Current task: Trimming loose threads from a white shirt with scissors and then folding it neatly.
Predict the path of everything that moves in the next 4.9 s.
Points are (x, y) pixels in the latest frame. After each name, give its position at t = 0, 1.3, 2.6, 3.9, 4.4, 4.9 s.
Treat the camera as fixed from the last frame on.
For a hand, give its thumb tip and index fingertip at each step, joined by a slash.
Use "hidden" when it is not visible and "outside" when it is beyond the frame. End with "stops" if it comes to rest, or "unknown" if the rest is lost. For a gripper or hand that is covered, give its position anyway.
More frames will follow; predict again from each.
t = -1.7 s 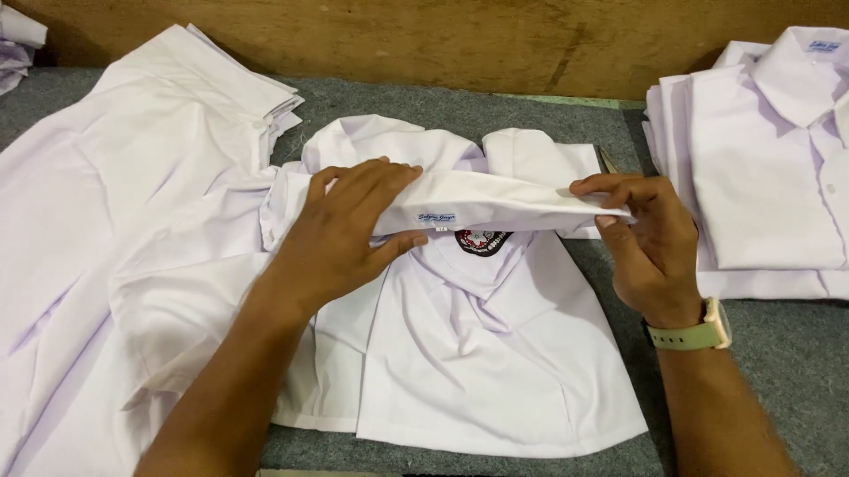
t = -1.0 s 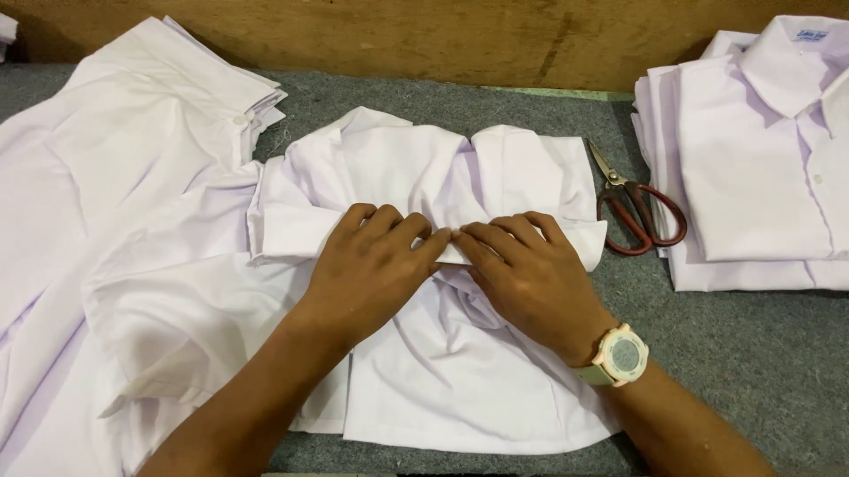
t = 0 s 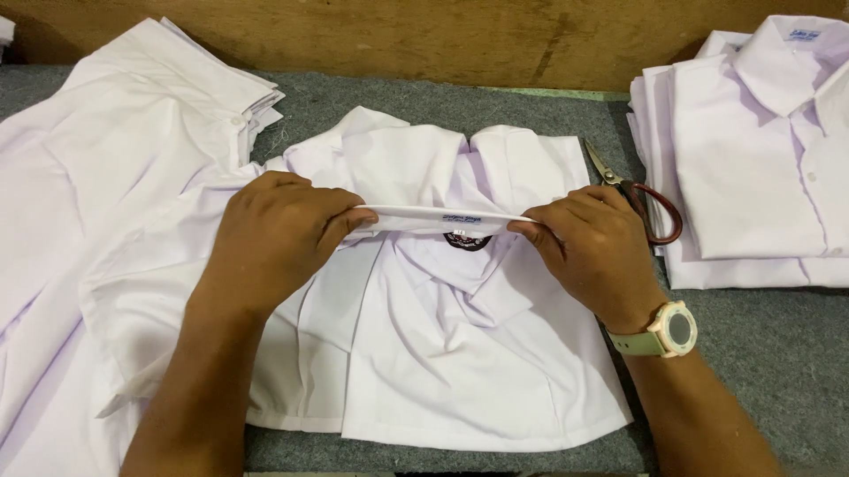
left hand: (362, 216)/(354, 208) (306, 164)/(294, 175) (330, 190)/(280, 199) (385, 208)/(335, 223) (337, 189)/(321, 208) (349, 234)/(334, 169)
right hand: (516, 222)/(524, 219) (564, 208)/(605, 212) (600, 183)/(591, 188) (617, 178)/(610, 190) (605, 180)/(601, 190) (619, 165)/(610, 182)

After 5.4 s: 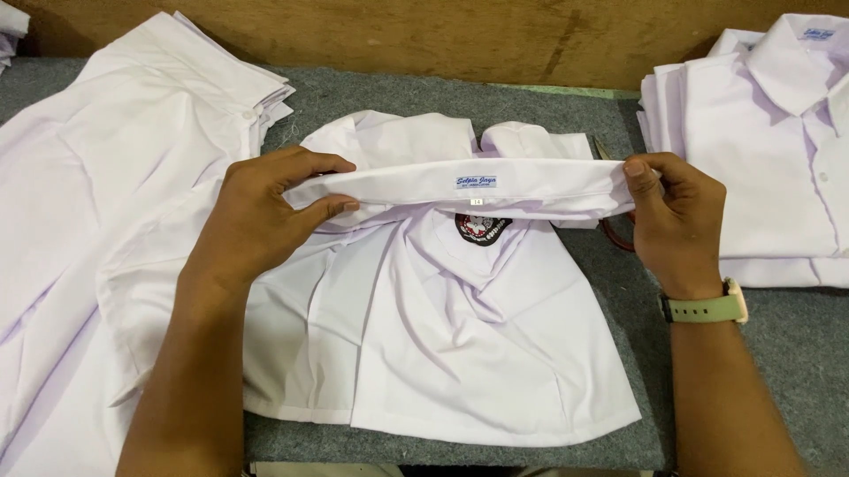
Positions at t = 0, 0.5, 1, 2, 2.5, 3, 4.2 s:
left hand: (354, 204)/(350, 169) (356, 187)/(351, 180) (377, 201)/(374, 197) (326, 175)/(306, 178) (271, 145)/(261, 156) (289, 152)/(271, 156) (368, 204)/(414, 197)
right hand: (633, 161)/(622, 174) (606, 178)/(608, 175) (460, 220)/(466, 194) (482, 194)/(498, 195) (552, 170)/(578, 175) (564, 174)/(614, 198) (496, 213)/(472, 199)

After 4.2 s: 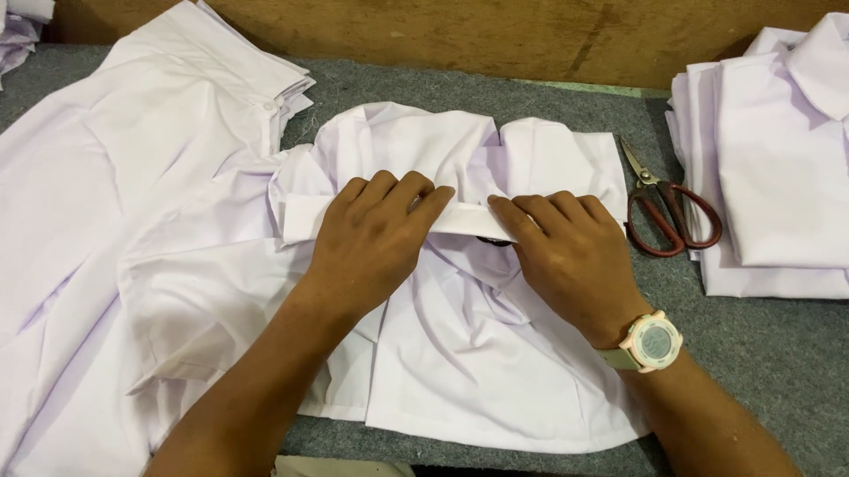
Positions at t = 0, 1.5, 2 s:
left hand: (390, 201)/(438, 195) (373, 174)/(365, 164) (418, 192)/(408, 172)
right hand: (521, 214)/(496, 199) (560, 189)/(560, 175) (519, 214)/(520, 154)

